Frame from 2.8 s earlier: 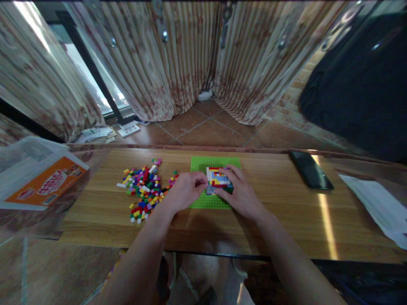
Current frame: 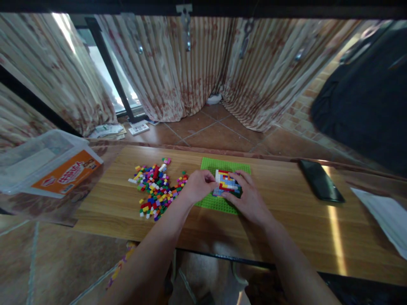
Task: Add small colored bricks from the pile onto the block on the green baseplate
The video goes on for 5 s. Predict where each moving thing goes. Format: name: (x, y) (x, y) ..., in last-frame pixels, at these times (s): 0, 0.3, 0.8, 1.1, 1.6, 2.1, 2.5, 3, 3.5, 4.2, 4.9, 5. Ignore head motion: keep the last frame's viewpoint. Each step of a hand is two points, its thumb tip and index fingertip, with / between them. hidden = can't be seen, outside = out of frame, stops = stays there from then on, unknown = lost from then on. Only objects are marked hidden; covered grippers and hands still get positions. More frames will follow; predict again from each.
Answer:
small dark red brick: hidden hidden hidden hidden hidden (195, 186) (203, 178) (220, 185) (220, 186) (218, 185) hidden hidden
left hand: (217, 186)/(215, 186) (217, 184)/(216, 185) (186, 184)/(190, 183) (184, 191)/(193, 187) (186, 191)/(190, 189) (192, 188)/(195, 189) (203, 180)/(206, 183) (218, 186)/(223, 189) (216, 188)/(219, 190) (215, 188)/(218, 187) stops
right hand: (223, 192)/(227, 175) (224, 195)/(227, 175) (224, 196)/(226, 175) (225, 196)/(227, 175) (224, 196)/(227, 175) (224, 196)/(227, 175) (225, 196)/(227, 175) (224, 196)/(226, 174) (224, 195)/(227, 174) (226, 188)/(228, 174) (221, 182)/(226, 172) (221, 182)/(226, 172)

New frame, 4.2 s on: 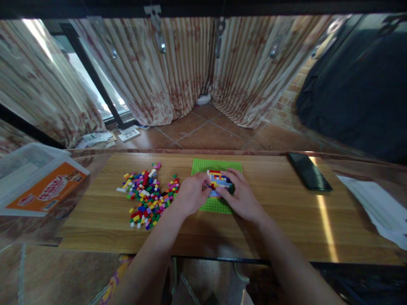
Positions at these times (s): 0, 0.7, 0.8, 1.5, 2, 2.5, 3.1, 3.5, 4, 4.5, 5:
left hand: (207, 189)/(209, 188) (206, 189)/(210, 188) (206, 190)/(210, 187) (205, 189)/(210, 187) (205, 189)/(210, 188) (169, 177)/(176, 176) (174, 175)/(179, 178) (212, 185)/(217, 186) (213, 186)/(216, 187) (208, 187)/(213, 188) (208, 189)/(212, 188)
right hand: (217, 188)/(219, 174) (213, 183)/(217, 172) (213, 183)/(217, 172) (212, 183)/(216, 172) (212, 184)/(216, 172) (212, 184)/(216, 172) (212, 183)/(216, 172) (222, 175)/(219, 170) (223, 176)/(220, 170) (217, 186)/(218, 170) (216, 186)/(218, 171)

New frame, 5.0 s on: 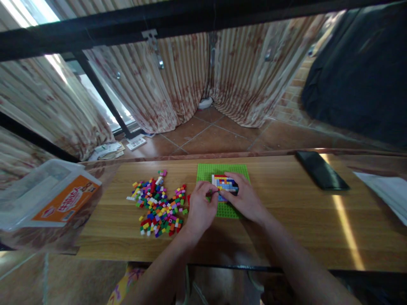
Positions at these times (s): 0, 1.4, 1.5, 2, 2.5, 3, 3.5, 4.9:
left hand: (214, 194)/(218, 193) (191, 177)/(195, 178) (200, 178)/(204, 180) (222, 187)/(218, 187) (214, 181)/(214, 185) (213, 187)/(214, 188) (217, 190)/(214, 186) (220, 190)/(214, 186)
right hand: (222, 190)/(223, 175) (222, 190)/(223, 176) (224, 185)/(224, 174) (222, 188)/(216, 184) (225, 189)/(221, 188) (223, 192)/(221, 192) (224, 192)/(223, 194) (225, 192)/(225, 194)

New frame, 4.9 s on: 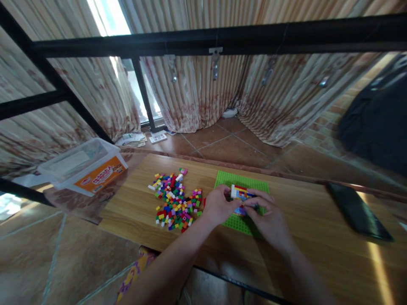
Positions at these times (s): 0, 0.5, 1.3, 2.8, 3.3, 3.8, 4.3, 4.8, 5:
left hand: (239, 201)/(233, 195) (225, 198)/(226, 192) (200, 205)/(199, 208) (226, 194)/(229, 188) (233, 200)/(235, 194) (241, 202)/(234, 193) (241, 202)/(235, 194) (242, 203)/(235, 195) (226, 191)/(226, 190)

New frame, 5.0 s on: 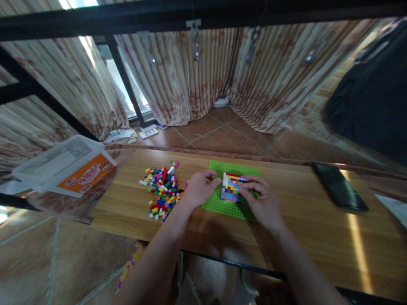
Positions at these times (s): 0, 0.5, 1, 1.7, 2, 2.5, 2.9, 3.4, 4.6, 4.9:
small red brick: hidden hidden (222, 181) (236, 181) (235, 185) hidden hidden hidden hidden hidden
left hand: (218, 180)/(218, 178) (190, 190)/(199, 189) (220, 184)/(225, 185) (233, 188)/(236, 183) (232, 189)/(238, 186) (216, 181)/(222, 178) (218, 183)/(225, 182) (220, 185)/(225, 183) (226, 184)/(230, 176) (232, 187)/(237, 180)
right hand: (240, 187)/(239, 189) (242, 186)/(240, 187) (240, 184)/(236, 182) (238, 187)/(232, 184) (237, 189)/(232, 186) (245, 191)/(240, 192) (242, 193)/(240, 195) (241, 191)/(242, 193) (243, 186)/(242, 185) (241, 188)/(236, 184)

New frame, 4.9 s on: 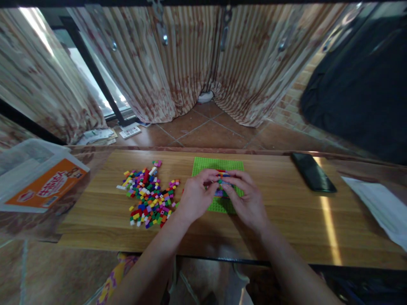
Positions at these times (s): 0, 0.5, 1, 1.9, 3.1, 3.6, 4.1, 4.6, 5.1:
small red brick: hidden hidden hidden (187, 195) (187, 195) (187, 195) (187, 195) (187, 190) (199, 201)
small red brick: hidden hidden hidden hidden (181, 182) (182, 189) (183, 190) (182, 187) (209, 188)
left hand: (216, 184)/(221, 177) (219, 186)/(224, 179) (195, 179)/(198, 175) (174, 184)/(179, 185) (180, 186)/(186, 183) (182, 192)/(191, 193) (184, 196)/(187, 198) (186, 193)/(188, 195) (208, 192)/(209, 194)
right hand: (225, 185)/(220, 181) (227, 186)/(223, 184) (230, 190)/(229, 190) (229, 189)/(230, 191) (243, 180)/(240, 183) (221, 189)/(217, 190) (222, 188)/(217, 190) (221, 190)/(217, 191) (215, 195)/(210, 191)

